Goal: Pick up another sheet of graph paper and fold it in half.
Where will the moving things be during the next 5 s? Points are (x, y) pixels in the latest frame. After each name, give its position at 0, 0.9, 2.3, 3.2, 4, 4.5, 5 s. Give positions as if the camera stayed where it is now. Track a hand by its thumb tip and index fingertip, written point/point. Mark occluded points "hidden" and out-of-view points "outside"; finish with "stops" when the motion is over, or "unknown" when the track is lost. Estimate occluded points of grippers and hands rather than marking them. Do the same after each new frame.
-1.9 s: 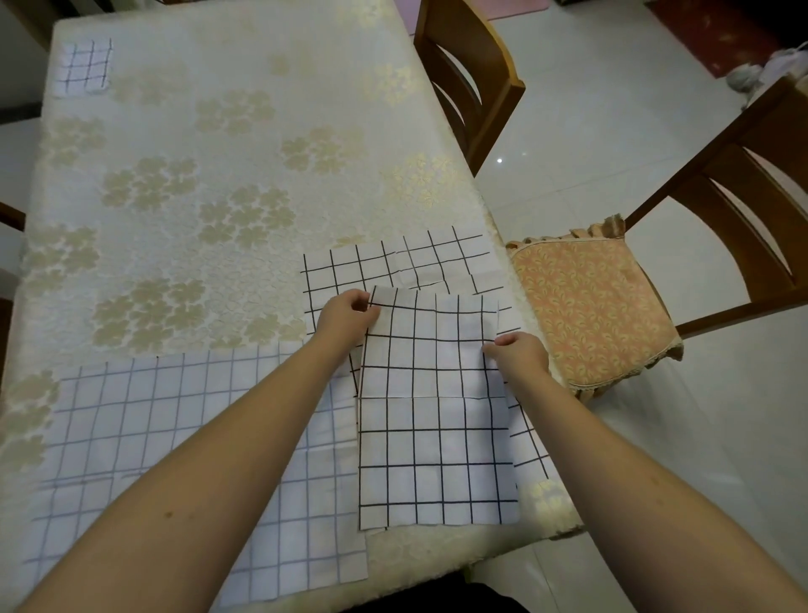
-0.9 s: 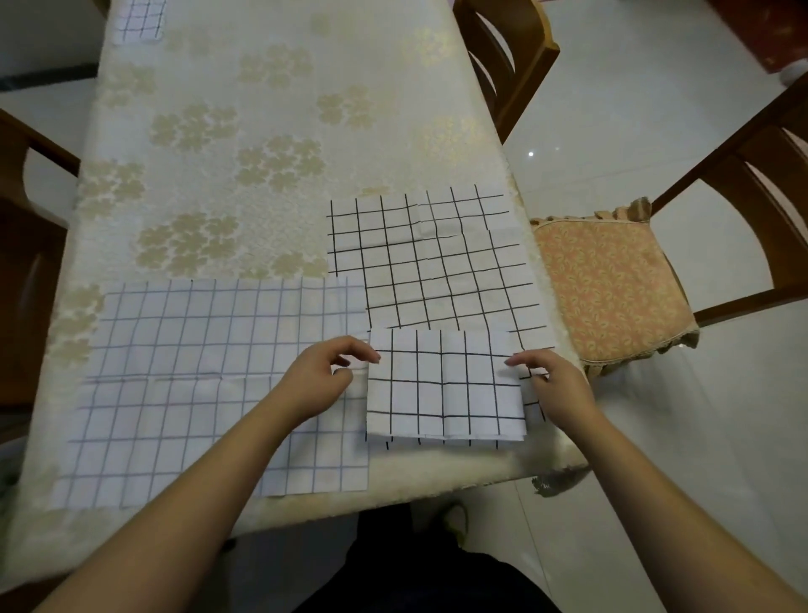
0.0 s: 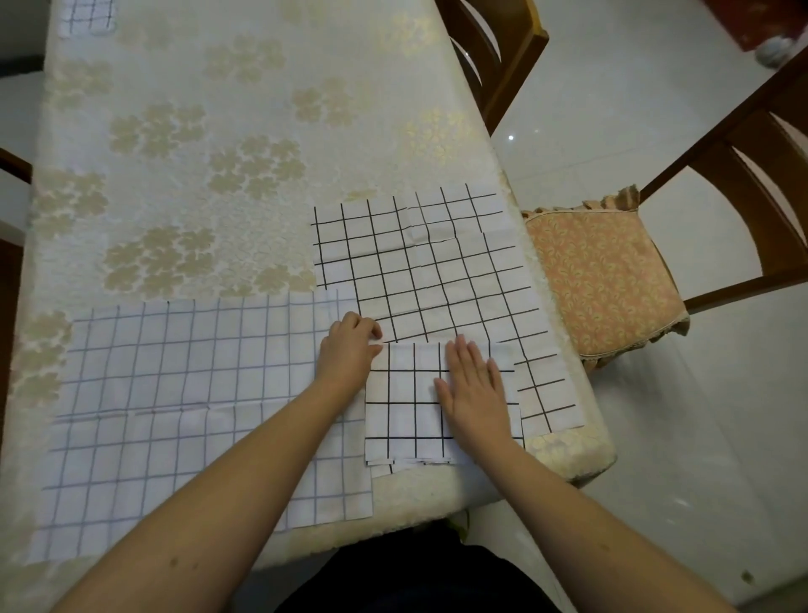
white sheet with black grid: (433, 402) (451, 389) (419, 374) (397, 377) (414, 384) (406, 368) (454, 384)
left hand: (379, 342)/(376, 331) (378, 368)/(381, 353) (347, 356)/(363, 357) (375, 360)/(375, 330) (377, 357)/(372, 336) (366, 344)/(364, 342) (404, 367)/(401, 370)
right hand: (440, 378)/(452, 342) (479, 322)/(487, 308) (477, 406)/(462, 394) (405, 369)/(416, 333) (456, 371)/(466, 356) (461, 352)/(464, 371) (501, 378)/(499, 397)

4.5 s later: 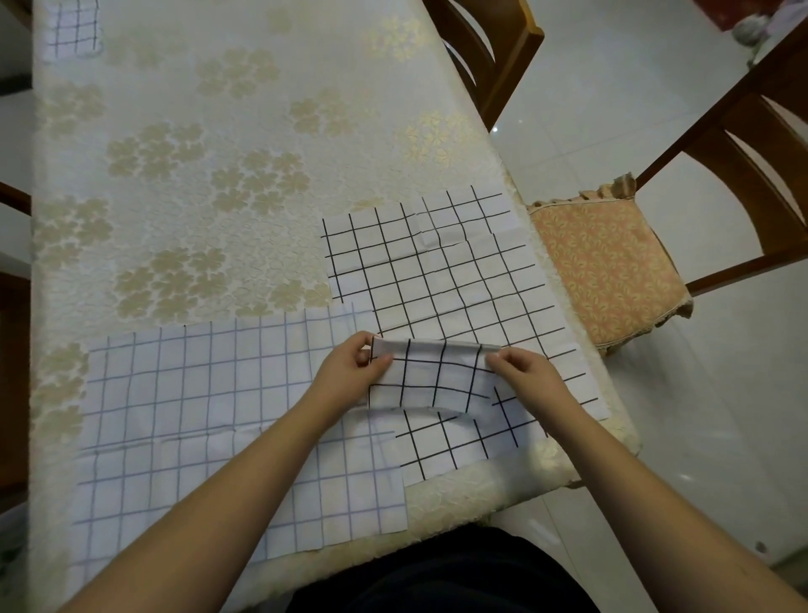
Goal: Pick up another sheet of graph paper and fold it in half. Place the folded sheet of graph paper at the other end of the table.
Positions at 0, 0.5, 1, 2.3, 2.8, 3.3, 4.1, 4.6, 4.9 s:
white sheet with black grid: (432, 375) (482, 388) (696, 498) outside outside outside outside outside outside
left hand: (391, 355)/(388, 353) (433, 375)/(428, 378) (635, 468)/(618, 455) outside outside outside outside outside outside
right hand: (485, 355)/(489, 374) (529, 379)/(526, 398) (764, 512)/(748, 501) outside outside outside outside outside outside

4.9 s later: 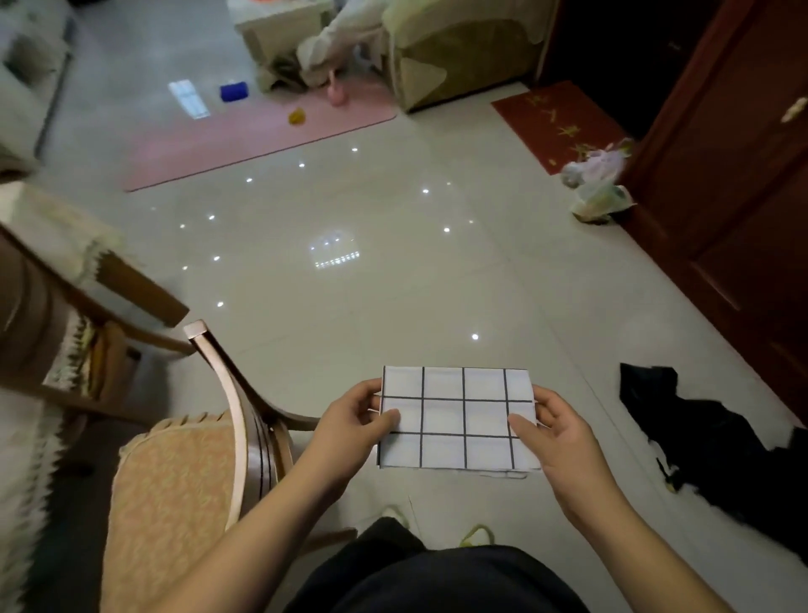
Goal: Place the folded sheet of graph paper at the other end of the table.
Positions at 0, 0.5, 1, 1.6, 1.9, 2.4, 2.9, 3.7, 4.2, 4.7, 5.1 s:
white sheet with black grid: (457, 418) (331, 314) (288, 238) (248, 164) (204, 156) (164, 121) (147, 76) (22, 53) outside outside outside
left hand: (394, 414)/(397, 384) (284, 330)/(278, 307) (248, 260)/(241, 245) (214, 185)/(202, 176) (172, 175)/(161, 171) (134, 139)/(126, 134) (123, 92)/(116, 89) outside outside outside outside
right hand: (510, 419)/(512, 389) (370, 298)/(364, 277) (317, 216)/(307, 202) (272, 144)/(261, 135) (225, 135)/(215, 131) (184, 104)/(174, 100) (164, 61)/(155, 58) (40, 39)/(29, 36) outside outside outside

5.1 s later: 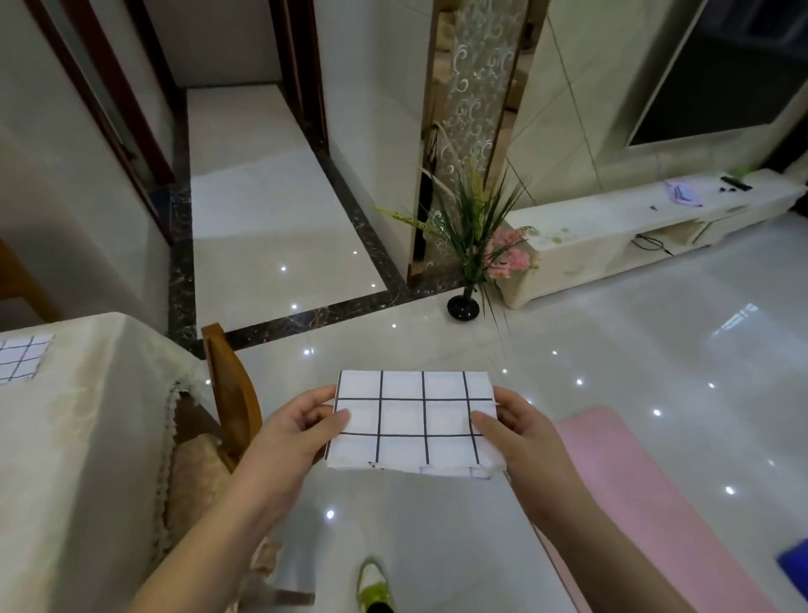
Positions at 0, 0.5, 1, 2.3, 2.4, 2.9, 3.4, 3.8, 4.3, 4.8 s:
white sheet with black grid: (414, 421) (365, 301) (360, 219) (116, 182) (102, 182) (41, 190) outside outside outside (9, 375)
left hand: (347, 414)/(346, 386) (309, 292)/(306, 275) (320, 200)/(309, 197) (60, 176)/(45, 171) (48, 176)/(31, 173) (2, 190)/outside outside outside (5, 342)/outside (34, 359)/(37, 360)
right hand: (473, 416)/(469, 390) (412, 278)/(405, 263) (397, 193)/(389, 183) (137, 148)/(123, 143) (121, 149)/(107, 144) (44, 150)/(30, 149) outside outside outside outside

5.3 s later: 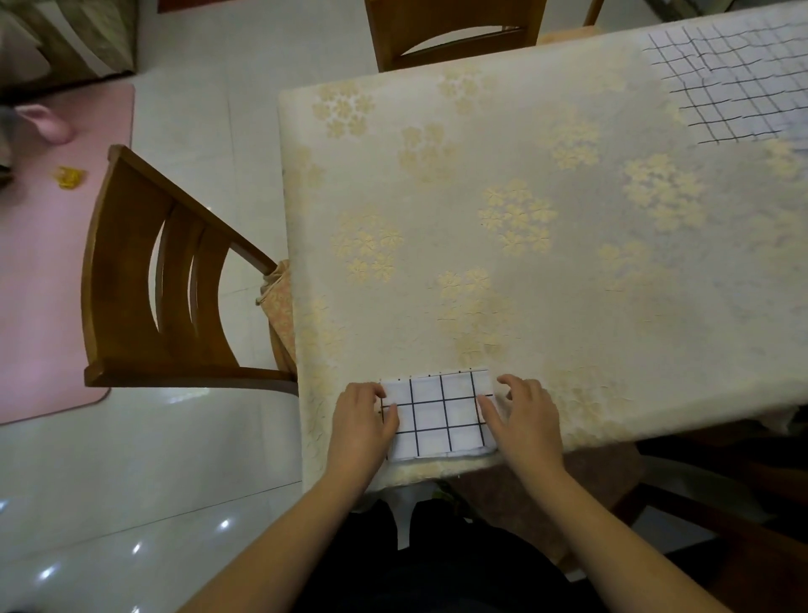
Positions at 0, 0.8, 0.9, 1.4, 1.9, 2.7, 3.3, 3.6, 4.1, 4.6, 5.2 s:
left hand: (389, 401)/(383, 393) (416, 442)/(390, 384) (414, 450)/(388, 380) (395, 397)/(381, 360) (341, 477)/(323, 425) outside outside outside outside outside outside
right hand: (485, 393)/(499, 379) (458, 417)/(476, 373) (459, 418)/(476, 367) (476, 410)/(491, 353) (392, 444)/(389, 398) outside/(28, 566) outside outside outside outside outside/(34, 59)

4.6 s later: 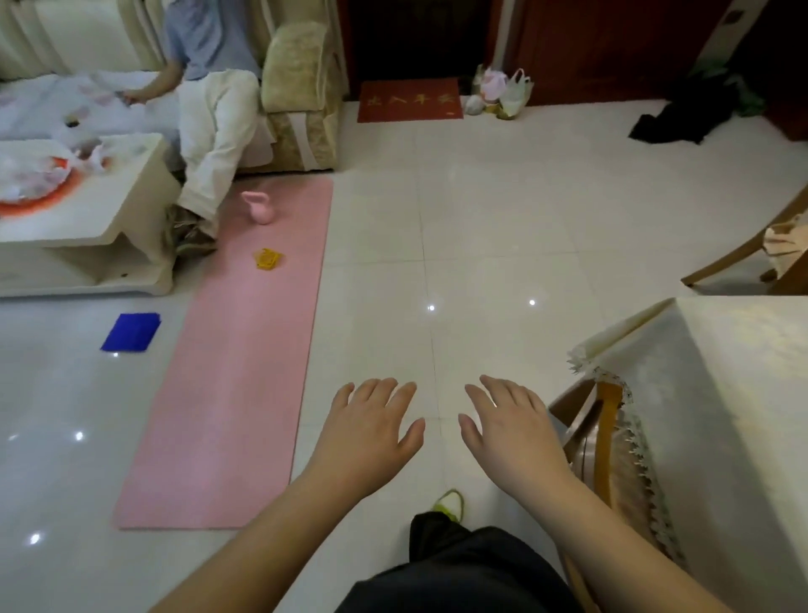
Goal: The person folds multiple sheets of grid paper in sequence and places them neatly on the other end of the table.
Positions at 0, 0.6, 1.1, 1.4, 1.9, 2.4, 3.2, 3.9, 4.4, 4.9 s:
left hand: (421, 419)/(413, 379) (471, 238)/(467, 227) (516, 129)/(525, 136) (597, 115)/(596, 127) (689, 45)/(683, 54) outside/(701, 9) outside outside outside outside
right hand: (466, 428)/(476, 403) (495, 262)/(502, 260) (530, 163)/(539, 181) (622, 119)/(631, 134) (726, 65)/(742, 68) outside/(748, 4) outside outside outside outside

